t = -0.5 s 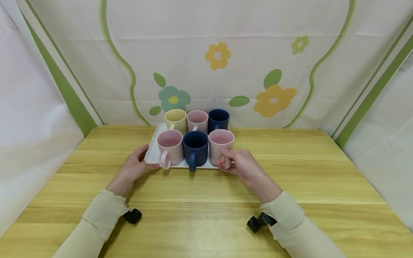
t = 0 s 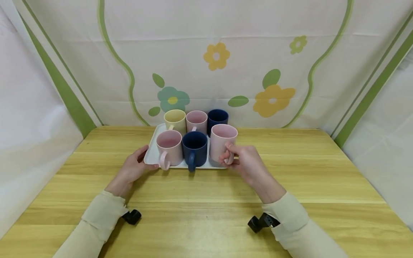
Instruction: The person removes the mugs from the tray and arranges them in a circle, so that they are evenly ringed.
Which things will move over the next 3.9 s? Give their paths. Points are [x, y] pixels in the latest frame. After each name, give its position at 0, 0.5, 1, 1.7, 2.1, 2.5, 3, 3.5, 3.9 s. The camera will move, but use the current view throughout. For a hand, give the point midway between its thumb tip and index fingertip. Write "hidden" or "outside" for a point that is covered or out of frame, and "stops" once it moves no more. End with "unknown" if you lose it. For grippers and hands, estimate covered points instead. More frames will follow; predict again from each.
pink mug: [223, 143] [242, 130] [258, 126] [267, 127] [268, 129] [268, 129] [268, 128] stops
right hand: [226, 150] [246, 140] [261, 133] [271, 133] stops

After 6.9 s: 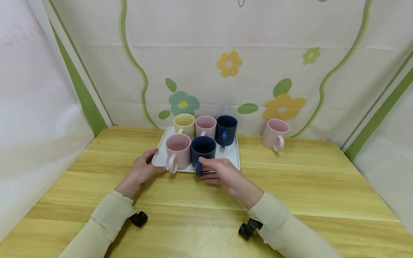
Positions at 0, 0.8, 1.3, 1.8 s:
dark blue mug: [203, 153] [204, 152] [205, 153] [213, 152]
right hand: [197, 164] [194, 165] [200, 165] [211, 163]

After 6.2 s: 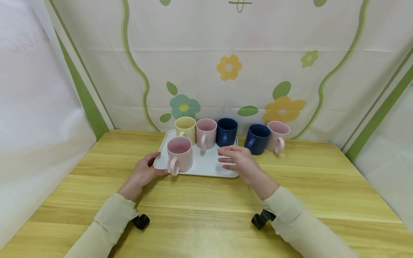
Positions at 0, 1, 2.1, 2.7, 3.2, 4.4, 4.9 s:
pink mug: [180, 154] [180, 154] [181, 153] [189, 153] [201, 153] [248, 148] [270, 149]
right hand: [220, 150] [182, 163] [171, 163] [187, 159] [202, 159] [264, 157] [292, 159]

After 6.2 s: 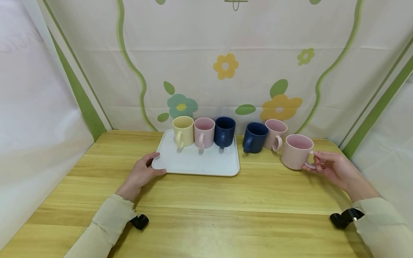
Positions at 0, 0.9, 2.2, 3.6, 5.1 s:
pink mug: [297, 152] [295, 144] [296, 141] stops
right hand: [318, 158] [312, 149] unknown

